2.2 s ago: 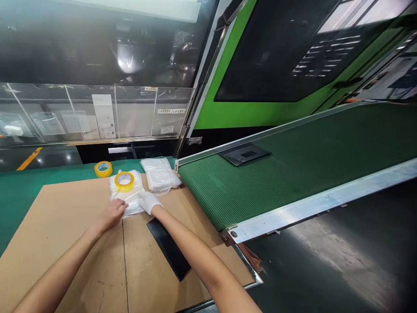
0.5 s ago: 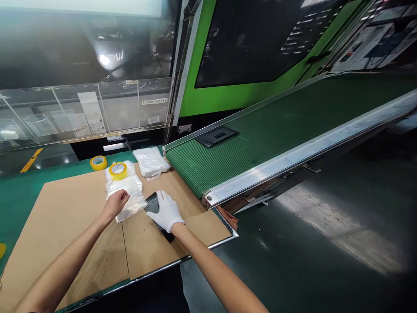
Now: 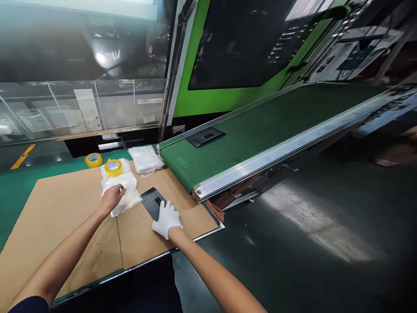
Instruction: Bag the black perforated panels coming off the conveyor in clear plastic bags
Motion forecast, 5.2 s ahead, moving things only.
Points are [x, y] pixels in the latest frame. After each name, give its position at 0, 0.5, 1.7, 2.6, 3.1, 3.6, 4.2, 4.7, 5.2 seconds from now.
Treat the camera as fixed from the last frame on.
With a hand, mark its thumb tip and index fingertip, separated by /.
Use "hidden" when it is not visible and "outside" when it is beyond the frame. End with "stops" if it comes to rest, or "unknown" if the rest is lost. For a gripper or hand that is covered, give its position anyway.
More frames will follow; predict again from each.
black perforated panel: [156, 207] [143, 208] [124, 194] [107, 157] [76, 164] [118, 178] [110, 198] [107, 202] [96, 210]
clear plastic bag: [127, 199] [123, 201] [120, 200] [112, 163] [97, 174] [123, 191] [115, 196] [111, 202] [101, 208]
left hand: [125, 189]/[123, 193] [125, 189]/[123, 192] [115, 196]/[125, 186] [110, 166]/[108, 173] [89, 173]/[95, 169] unknown
right hand: [155, 224]/[161, 204] [155, 224]/[150, 208] [127, 204]/[132, 194] unknown

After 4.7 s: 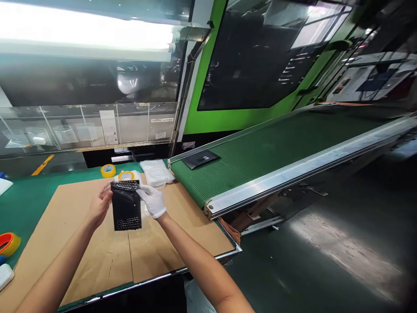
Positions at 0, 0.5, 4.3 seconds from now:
black perforated panel: [126, 205] [118, 213] [81, 212]
black perforated panel: [200, 158] [200, 158] [115, 237]
clear plastic bag: [127, 208] [119, 212] [79, 214]
left hand: [114, 190]/[116, 183] [120, 205]/[118, 201] [111, 235]/[141, 225]
right hand: [135, 192]/[135, 190] [134, 196]/[134, 197] [146, 213]/[154, 218]

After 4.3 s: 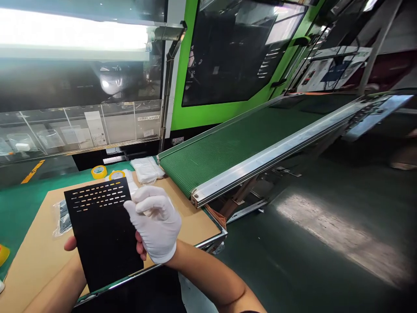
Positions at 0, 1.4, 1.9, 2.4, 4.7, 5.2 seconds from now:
black perforated panel: [106, 233] [106, 233] [107, 231] [118, 212] [163, 200] [163, 200]
left hand: [99, 230]/[131, 219] [94, 246]/[128, 212] [79, 249]/[130, 219] [107, 213]/[132, 190] [130, 203]/[127, 206] [127, 201]/[128, 203]
right hand: [125, 203]/[135, 207] [126, 200]/[133, 204] [126, 196]/[133, 205] [127, 206]/[138, 179] unknown

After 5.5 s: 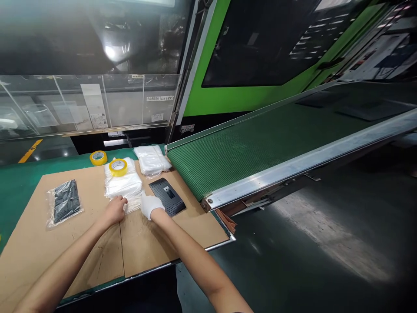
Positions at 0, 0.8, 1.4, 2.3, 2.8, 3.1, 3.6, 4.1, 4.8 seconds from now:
black perforated panel: [167, 197] [146, 212] [143, 207] [133, 184] [109, 160] [101, 150] [120, 170] [115, 191] [114, 197]
clear plastic bag: [132, 204] [127, 207] [132, 204] [125, 194] [115, 166] [110, 160] [122, 188] [118, 206] [118, 206]
left hand: [122, 209]/[127, 206] [123, 201]/[123, 204] [128, 203]/[128, 203] [115, 187]/[125, 179] [108, 169]/[110, 171] [98, 161]/[99, 157] [111, 180]/[116, 175] [92, 182]/[107, 179] [89, 183]/[103, 175]
right hand: [137, 206]/[140, 199] [158, 227]/[152, 210] [145, 220]/[147, 209] [135, 198]/[135, 201] [120, 192]/[122, 189] unknown

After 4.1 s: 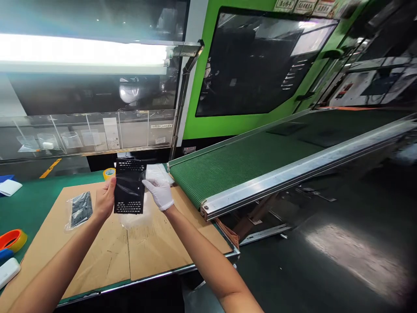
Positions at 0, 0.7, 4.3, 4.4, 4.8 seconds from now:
right hand: [140, 182]/[140, 180] [143, 183]/[144, 185] [240, 175]/[248, 175] [239, 175]/[248, 175] [240, 175]/[243, 173]

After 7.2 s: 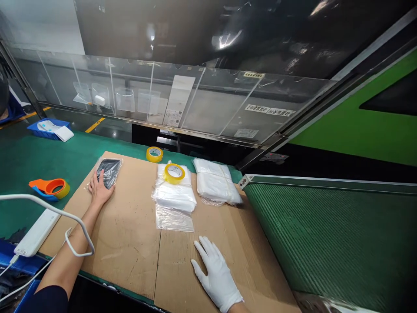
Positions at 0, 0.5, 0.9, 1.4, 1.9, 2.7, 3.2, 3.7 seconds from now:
left hand: [113, 185]/[102, 170] [112, 182]/[101, 168] [118, 184]/[107, 169] [122, 244]/[125, 225] [111, 258]/[119, 245] [112, 271]/[120, 252] [111, 273]/[122, 253] unknown
right hand: [195, 259]/[194, 242] [196, 260]/[194, 242] [197, 258]/[194, 243] [197, 261]/[193, 254] [192, 257]/[194, 262] [188, 259]/[187, 261] [187, 256]/[188, 259] unknown

